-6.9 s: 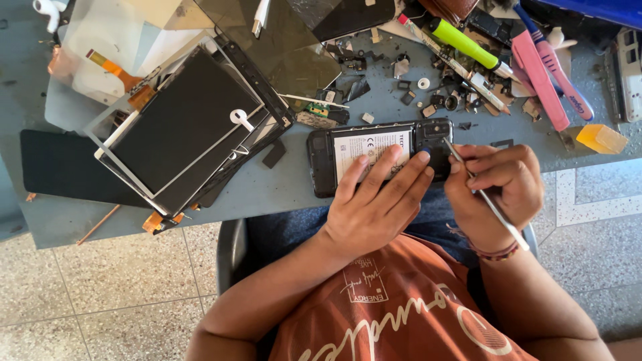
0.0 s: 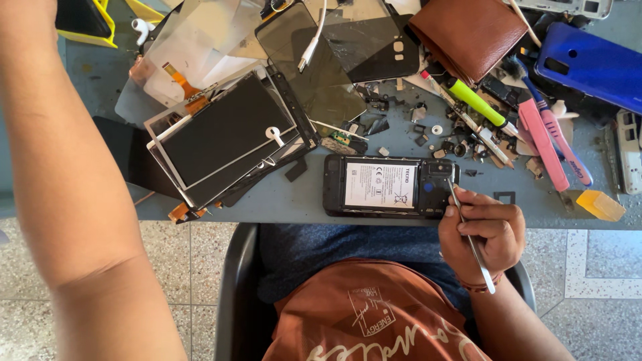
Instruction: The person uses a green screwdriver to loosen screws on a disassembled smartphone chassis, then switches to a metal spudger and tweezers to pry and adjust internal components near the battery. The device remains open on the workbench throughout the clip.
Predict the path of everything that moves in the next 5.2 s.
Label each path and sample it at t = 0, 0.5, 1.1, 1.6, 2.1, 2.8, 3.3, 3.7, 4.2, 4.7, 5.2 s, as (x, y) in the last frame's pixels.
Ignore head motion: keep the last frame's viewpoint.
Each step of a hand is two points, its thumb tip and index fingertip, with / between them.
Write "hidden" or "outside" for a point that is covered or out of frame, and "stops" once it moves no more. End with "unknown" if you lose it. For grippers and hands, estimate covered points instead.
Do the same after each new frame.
metal tweezers: (471, 238) (471, 238) (473, 236) (480, 235) (489, 239) (483, 245) (434, 121) (417, 117) stops
pink utility knife: (544, 145) (544, 145) (544, 145) (544, 145) (544, 145) (544, 145) (544, 145) (544, 145) (544, 131) (560, 121) (445, 160)
right hand: (451, 203)/(468, 227) (451, 204)/(469, 228) (453, 203)/(470, 225) (458, 202)/(477, 222) (468, 207)/(487, 225) (498, 207)/(491, 221) (428, 142)/(439, 112) (436, 129)/(450, 108) (532, 142)/(546, 130) (529, 147)/(536, 129) (449, 159)/(447, 138)

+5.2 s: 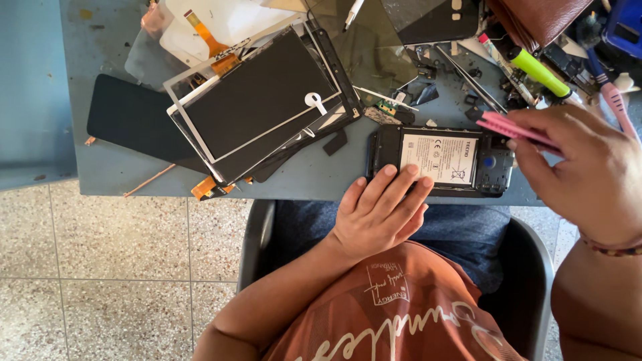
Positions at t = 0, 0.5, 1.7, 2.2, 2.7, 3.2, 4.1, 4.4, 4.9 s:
pink utility knife: (522, 133) (523, 117) (516, 115) stops
pink and blue toothbrush: (612, 97) (612, 97) (456, 161) (454, 163) (454, 164) (466, 147) (575, 106) stops
right hand: (514, 133)/(515, 110) (550, 106)/(556, 93) (456, 178)/(445, 155) (462, 176)/(449, 157) (458, 177)/(445, 156) (470, 168)/(462, 144) (556, 129)/(565, 122) (519, 122)/(532, 111) (502, 102)/(506, 82)

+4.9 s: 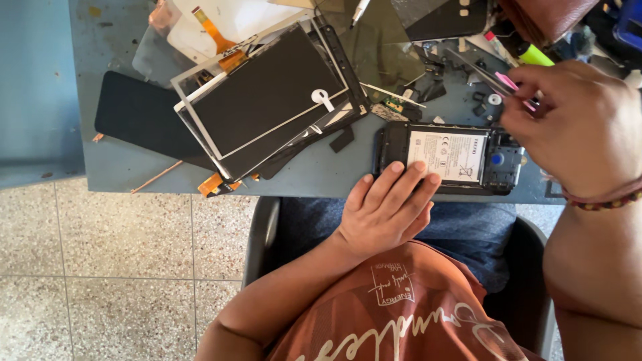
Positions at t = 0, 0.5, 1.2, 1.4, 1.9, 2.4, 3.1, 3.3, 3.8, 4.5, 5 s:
metal tweezers: (494, 82) (589, 110) (472, 158) (472, 156) (466, 158) (458, 161) (465, 167) (469, 168) (464, 156) (481, 184) (486, 180)
left hand: (424, 199)/(434, 172) (423, 198)/(434, 171) (423, 199)/(431, 174) (423, 199)/(432, 175) (424, 201)/(431, 178) (423, 200)/(431, 179) (423, 200)/(431, 177) (423, 200)/(431, 175) (422, 198)/(433, 172) (414, 200)/(413, 177) (410, 198)/(397, 175)
right hand: (511, 98)/(515, 78) (594, 120)/(575, 98) (430, 142)/(449, 133) (429, 141)/(448, 135) (425, 141)/(439, 139) (420, 146)/(433, 143) (428, 152)/(441, 150) (427, 155)/(442, 148) (420, 148)/(434, 143) (440, 170)/(452, 166) (439, 168)/(451, 163)

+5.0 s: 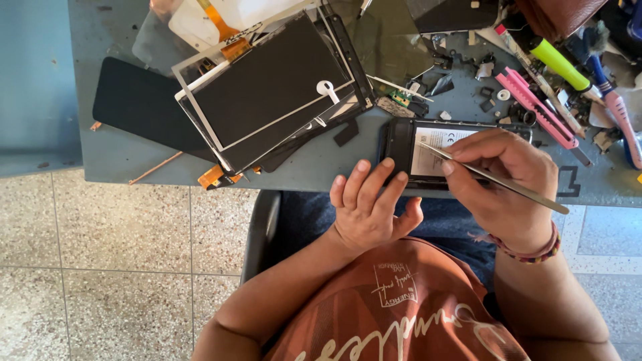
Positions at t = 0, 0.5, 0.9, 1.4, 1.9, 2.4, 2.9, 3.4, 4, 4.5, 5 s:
metal tweezers: (494, 178) (592, 188) (598, 220) (566, 212) (563, 211) (565, 209) (569, 204) (568, 201) (582, 200) (561, 196) (566, 197)
left hand: (414, 195)/(401, 171) (411, 198)/(425, 174) (414, 197)/(427, 176) (420, 199)/(431, 176) stops
right hand: (445, 164)/(458, 159) (548, 165)/(571, 168) (548, 191)/(577, 199) (520, 187)/(544, 199) (518, 185)/(541, 198) (523, 181)/(546, 193) (523, 174)/(547, 188) (532, 163)/(555, 176) (542, 170)/(566, 180) (525, 168)/(545, 180) (529, 164)/(548, 181)

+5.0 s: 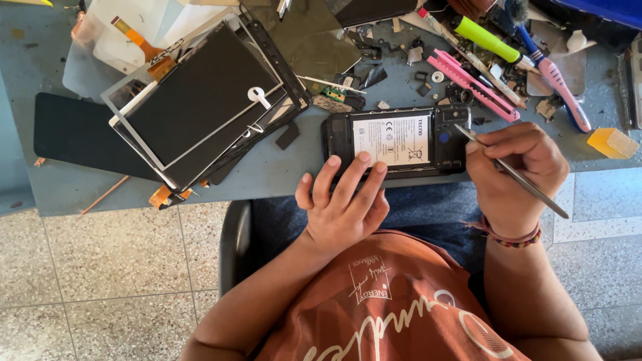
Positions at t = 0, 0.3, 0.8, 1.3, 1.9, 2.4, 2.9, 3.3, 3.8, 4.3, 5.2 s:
metal tweezers: (512, 170) (518, 172) (519, 175) (516, 179) (506, 173) (497, 169) (479, 179) (506, 158) (528, 180) (490, 212) (595, 184)
right hand: (475, 142)/(493, 156) (481, 144)/(498, 158) (485, 143)/(503, 155) (482, 146)/(502, 159) (473, 143)/(490, 159) (459, 145)/(477, 157) (451, 144)/(466, 155) (470, 123)/(485, 132) (489, 147)/(511, 158) (459, 179)/(478, 193) (571, 147)/(568, 144)

